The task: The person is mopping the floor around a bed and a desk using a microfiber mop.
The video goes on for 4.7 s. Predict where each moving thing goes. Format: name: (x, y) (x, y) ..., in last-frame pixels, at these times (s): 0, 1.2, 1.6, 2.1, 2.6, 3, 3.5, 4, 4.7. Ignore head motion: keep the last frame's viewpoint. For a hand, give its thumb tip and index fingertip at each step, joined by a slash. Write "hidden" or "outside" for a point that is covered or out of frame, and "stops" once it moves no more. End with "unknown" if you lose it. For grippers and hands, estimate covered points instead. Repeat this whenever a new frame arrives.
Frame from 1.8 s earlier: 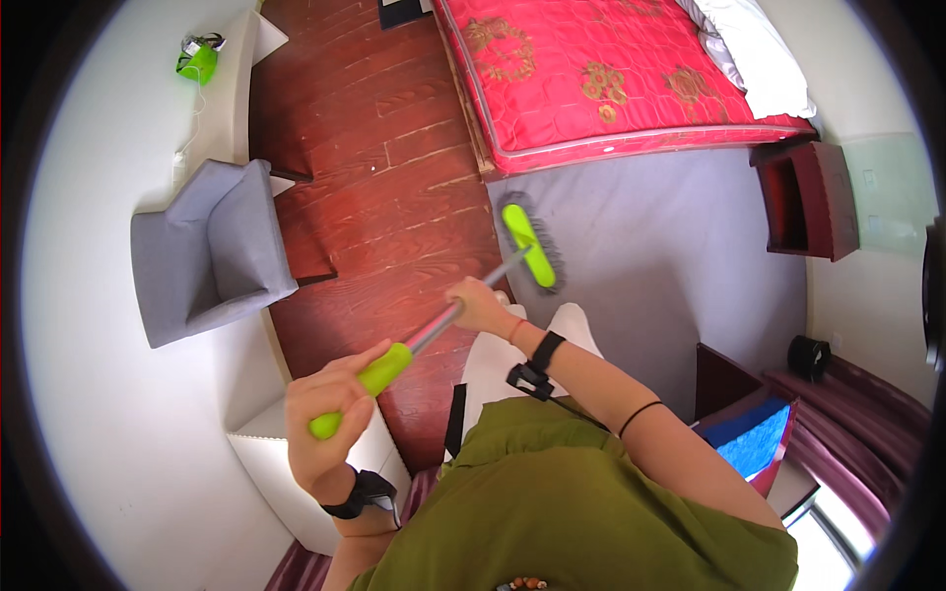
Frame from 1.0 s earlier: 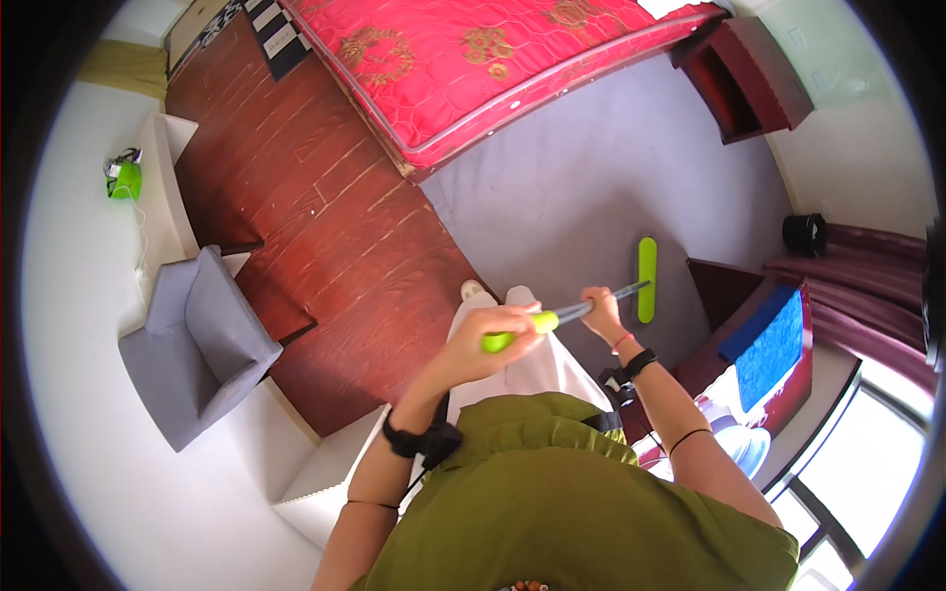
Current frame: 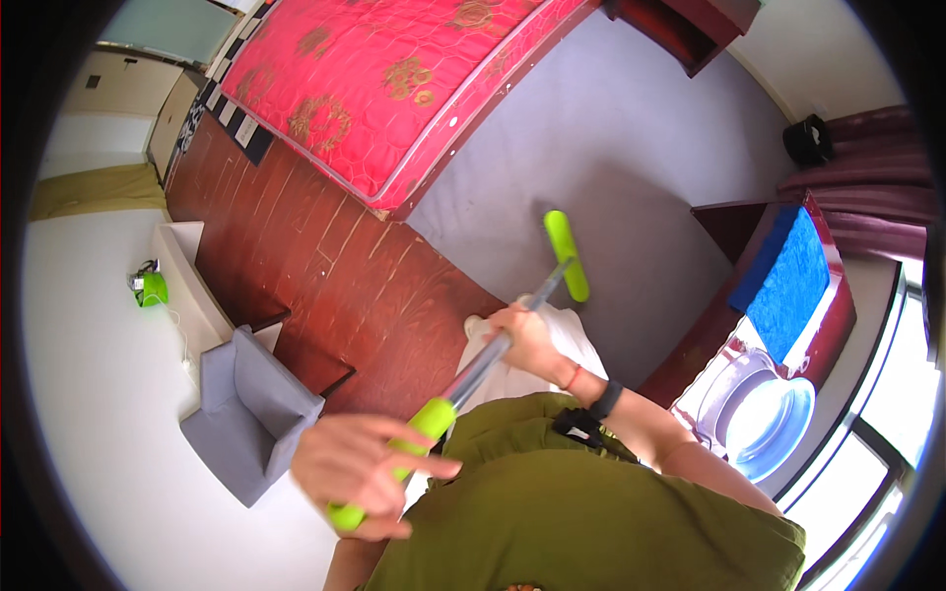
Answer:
green microfiber mop with gray pole: (538, 298) (335, 345) (300, 383) (368, 327) (346, 404) (371, 406) (367, 380) (274, 369) (387, 388)
left hand: (419, 513)/(382, 503) (240, 431)/(244, 446) (213, 501)/(231, 506) (296, 436)/(307, 448) (268, 509)/(287, 522) (270, 498)/(271, 505) (282, 435)/(273, 433) (188, 425)/(183, 428) (294, 440)/(292, 438)
right hand: (494, 338)/(498, 335) (353, 359)/(350, 354) (325, 396)/(322, 393) (397, 338)/(392, 330) (372, 417)/(371, 414) (393, 420)/(395, 414) (399, 377)/(398, 375) (292, 369)/(293, 365) (404, 376)/(404, 375)

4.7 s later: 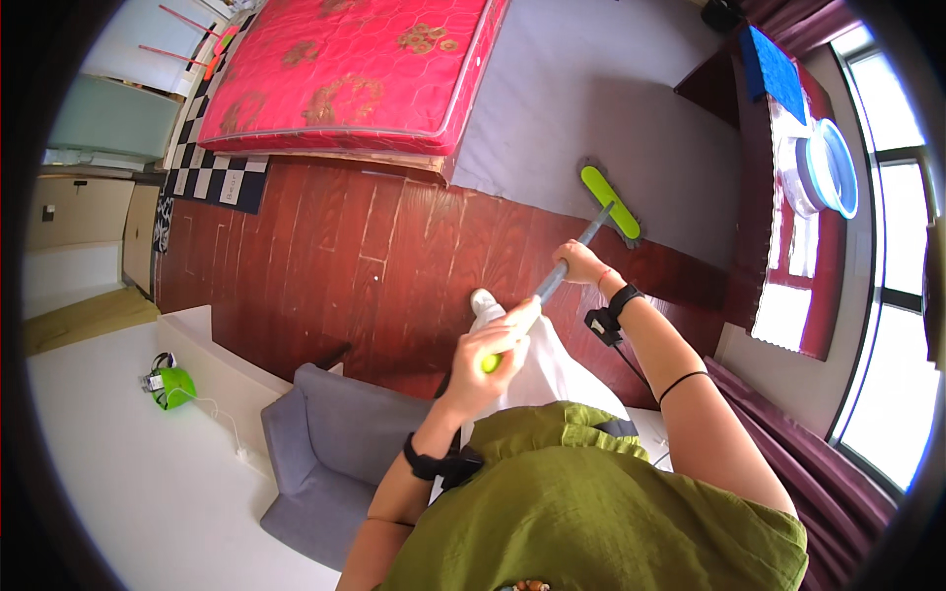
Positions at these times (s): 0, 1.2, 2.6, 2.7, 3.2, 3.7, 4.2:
green microfiber mop with gray pole: (584, 239) (670, 361) (709, 375) (708, 380) (671, 374) (528, 327) (372, 285)
left hand: (518, 346)/(514, 347) (634, 412)/(648, 400) (675, 405)/(676, 399) (675, 410)/(676, 407) (607, 403)/(631, 398) (380, 350)/(403, 338) (222, 344)/(227, 327)
right hand: (560, 272)/(560, 269) (606, 361)/(609, 359) (661, 369)/(662, 369) (662, 375)/(665, 372) (618, 373)/(619, 368) (484, 328)/(485, 327) (344, 309)/(345, 306)

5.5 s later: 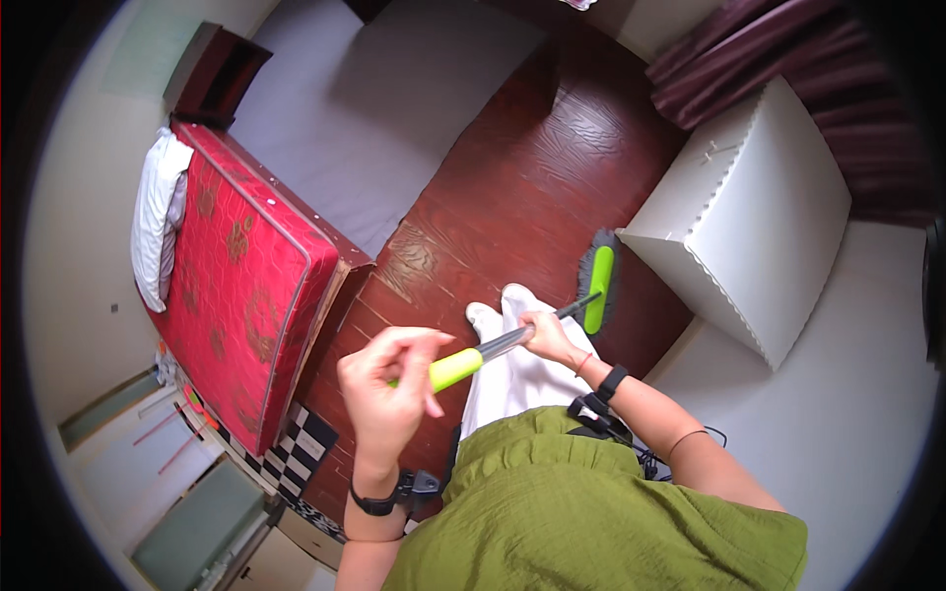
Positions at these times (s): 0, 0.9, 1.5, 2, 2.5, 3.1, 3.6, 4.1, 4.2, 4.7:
green microfiber mop with gray pole: (563, 313) (548, 329) (306, 338) (373, 369) (393, 380) (336, 441) (334, 438) (295, 475) (287, 486) (295, 512)
left hand: (426, 335)/(439, 343) (416, 368)/(425, 367) (198, 459)/(208, 452) (256, 474)/(270, 476) (296, 476)/(310, 486) (290, 548)/(313, 550) (299, 519)/(311, 522) (280, 543)/(290, 543) (278, 554)/(287, 552) (290, 577)/(301, 578)
right hand: (519, 335)/(523, 334) (518, 334)/(528, 331) (328, 352)/(331, 346) (393, 378)/(396, 375) (401, 378)/(400, 375) (360, 449)/(358, 446) (371, 423)/(372, 421) (332, 466)/(331, 463) (324, 480)/(323, 478) (332, 513)/(330, 512)

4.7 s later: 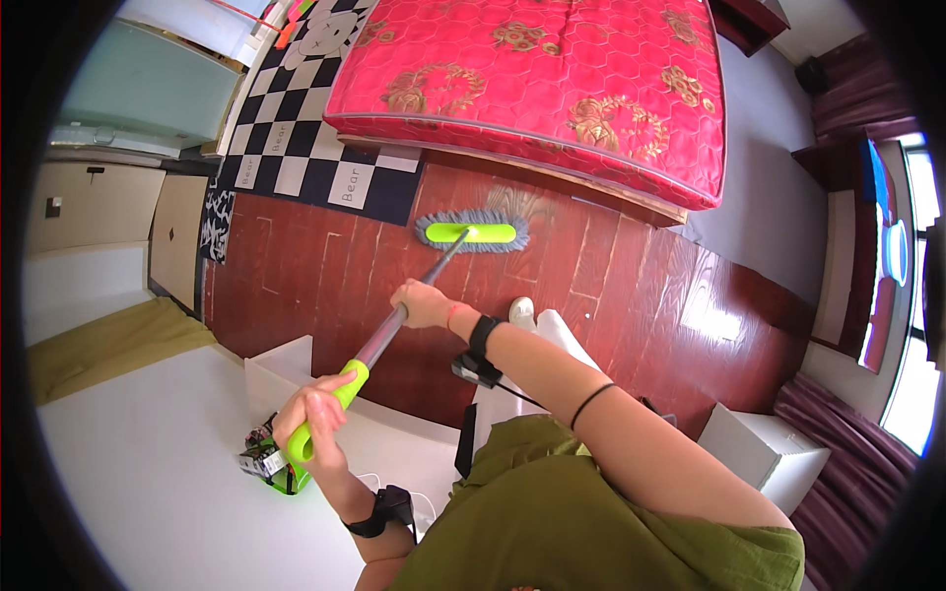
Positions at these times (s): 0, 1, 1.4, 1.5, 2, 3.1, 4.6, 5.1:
green microfiber mop with gray pole: (429, 278) (681, 377) (624, 347) (590, 326) (497, 279) (606, 377) (587, 343) (481, 365)
left hand: (313, 398)/(337, 419) (648, 413)/(639, 408) (539, 379)/(534, 371) (479, 356)/(477, 348) (332, 288)/(335, 289) (541, 369)/(538, 368) (511, 340)/(511, 337) (458, 348)/(462, 343)
right hand: (403, 318)/(402, 314) (641, 374)/(643, 373) (576, 343)/(582, 341) (539, 325)/(544, 323) (443, 272)/(446, 272) (553, 334)/(558, 343) (534, 301)/(533, 312) (475, 357)/(474, 365)

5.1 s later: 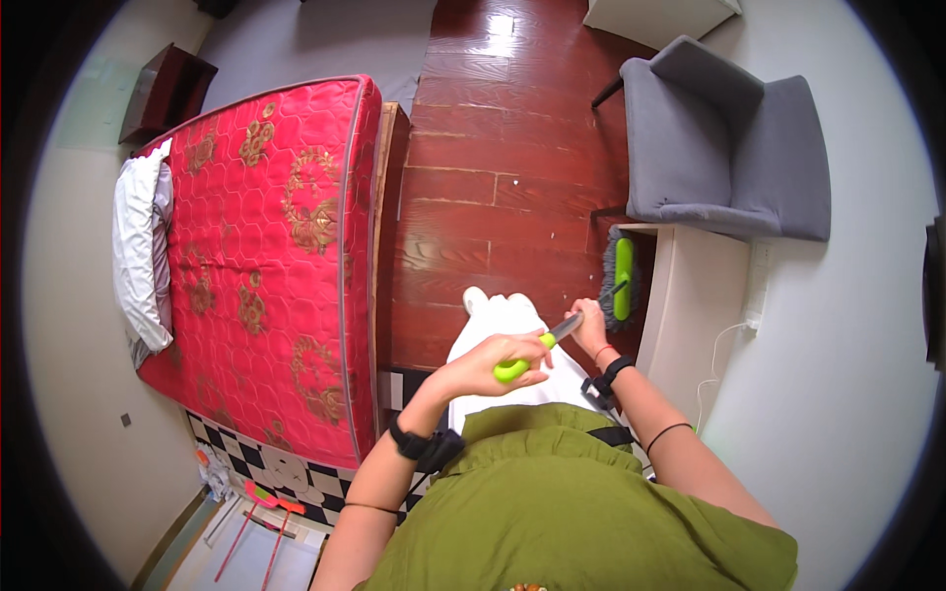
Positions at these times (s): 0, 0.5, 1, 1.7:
green microfiber mop with gray pole: (569, 324) (594, 305) (561, 342) (576, 366)
left hand: (543, 379)/(538, 375) (501, 339)/(501, 343) (420, 422)/(436, 443) (455, 440)/(465, 460)
right hand: (566, 314)/(575, 315) (543, 310)/(549, 309) (495, 343)/(500, 342) (526, 366)/(529, 365)

